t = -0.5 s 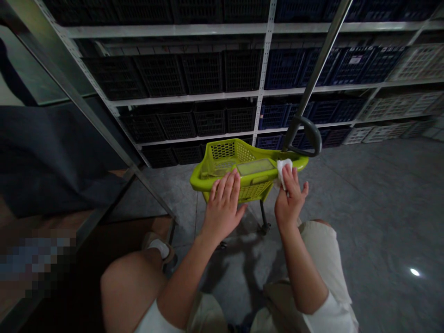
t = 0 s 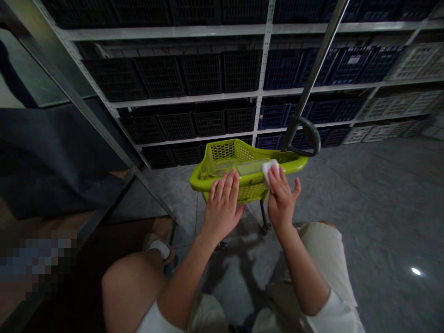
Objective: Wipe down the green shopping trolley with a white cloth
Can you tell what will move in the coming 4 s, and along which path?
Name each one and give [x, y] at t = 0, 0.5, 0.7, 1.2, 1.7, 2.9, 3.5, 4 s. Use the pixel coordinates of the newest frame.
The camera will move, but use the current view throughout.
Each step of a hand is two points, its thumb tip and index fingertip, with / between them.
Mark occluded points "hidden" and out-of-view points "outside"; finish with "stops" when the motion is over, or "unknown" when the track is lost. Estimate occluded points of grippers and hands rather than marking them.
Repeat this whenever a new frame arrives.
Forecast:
green shopping trolley: [240, 168] [239, 168] [239, 168] [239, 169] [239, 169] [230, 174] stops
white cloth: [270, 170] [250, 173] [286, 169] [284, 166] [281, 165] [286, 172] [265, 174] [259, 174]
right hand: [274, 191]/[266, 170] [261, 196]/[251, 175] [282, 189]/[280, 166] [282, 188]/[278, 166] [285, 186]/[276, 167] [290, 194]/[283, 172] [274, 196]/[264, 176] [270, 197]/[260, 179]

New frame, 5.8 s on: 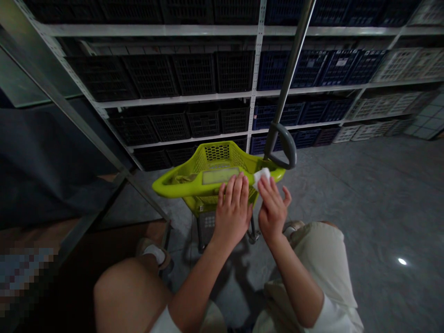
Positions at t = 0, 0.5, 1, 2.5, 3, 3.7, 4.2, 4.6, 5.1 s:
white cloth: [262, 176] [280, 177] [276, 171] [265, 172] [266, 172] [276, 172] [267, 174] [273, 174] [275, 174]
right hand: [268, 199]/[261, 180] [278, 200]/[277, 178] [279, 193]/[271, 173] [268, 197]/[262, 172] [271, 197]/[262, 173] [276, 194]/[266, 170] [269, 194]/[258, 172] [275, 193]/[266, 170] [278, 194]/[268, 168]

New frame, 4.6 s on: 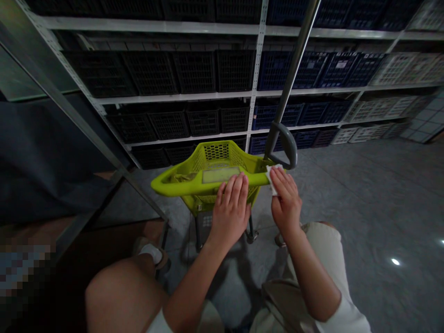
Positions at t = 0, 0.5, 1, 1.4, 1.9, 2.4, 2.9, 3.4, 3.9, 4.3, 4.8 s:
white cloth: [273, 174] [275, 174] [276, 174] [277, 174] [277, 173] [267, 172] [265, 172] [263, 171] [270, 168] [255, 171] [265, 170]
right hand: [275, 193]/[266, 170] [278, 194]/[268, 168] [276, 195]/[267, 170] [281, 195]/[271, 171] [282, 195]/[271, 171] [275, 196]/[261, 173] [272, 196]/[258, 174] [271, 195]/[257, 174] [275, 192]/[261, 170] [265, 193]/[250, 173] [269, 193]/[256, 172]

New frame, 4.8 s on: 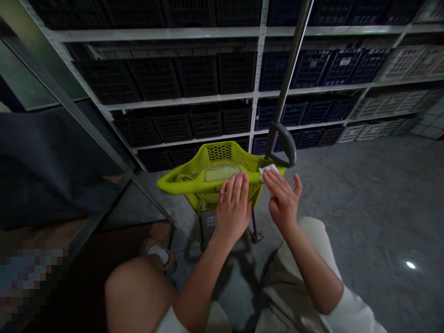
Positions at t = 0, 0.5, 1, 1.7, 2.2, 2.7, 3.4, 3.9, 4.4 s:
green shopping trolley: [223, 176] [225, 175] [226, 184] [217, 197] [227, 192] [232, 187] [229, 186] [226, 184] [224, 183]
white cloth: [268, 171] [280, 173] [287, 176] [251, 218] [223, 197] [227, 196] [209, 196] [250, 194] [215, 195]
left hand: [250, 201]/[246, 175] [248, 200]/[247, 175] [242, 206]/[236, 189] [190, 208]/[191, 195] [161, 230]/[141, 210] [208, 213]/[209, 187] [198, 205]/[200, 184] [197, 207]/[195, 183] [197, 206]/[195, 183]
right hand: [272, 195]/[259, 174] [284, 195]/[274, 177] [284, 178]/[272, 174] [259, 225]/[240, 217] [231, 203]/[216, 191] [236, 202]/[223, 192] [220, 203]/[208, 190] [255, 203]/[245, 190] [225, 205]/[213, 189]

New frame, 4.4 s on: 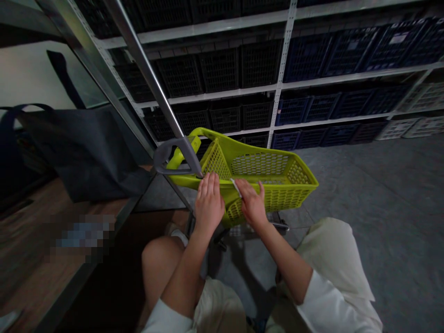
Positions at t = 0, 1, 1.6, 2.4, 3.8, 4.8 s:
white cloth: [236, 187] [270, 186] [256, 184] [256, 188] [228, 186] [245, 184]
right hand: [246, 197]/[234, 181] [272, 198]/[264, 180] [264, 202]/[254, 182] [264, 199]/[254, 182] [236, 198]/[225, 180] [258, 201]/[246, 181]

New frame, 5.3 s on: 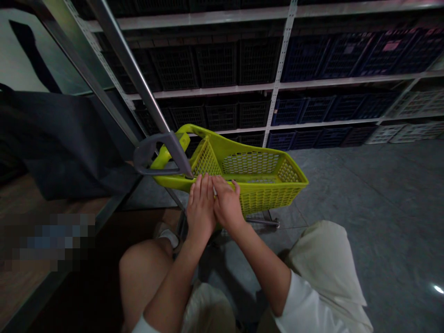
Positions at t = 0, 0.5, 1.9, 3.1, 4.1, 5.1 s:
white cloth: [214, 190] [257, 183] [243, 185] [237, 184] hidden [224, 189]
right hand: [220, 195]/[210, 179] [263, 202]/[254, 182] [255, 204]/[244, 182] [240, 201]/[233, 180] [221, 196]/[212, 179] [234, 201]/[222, 182]

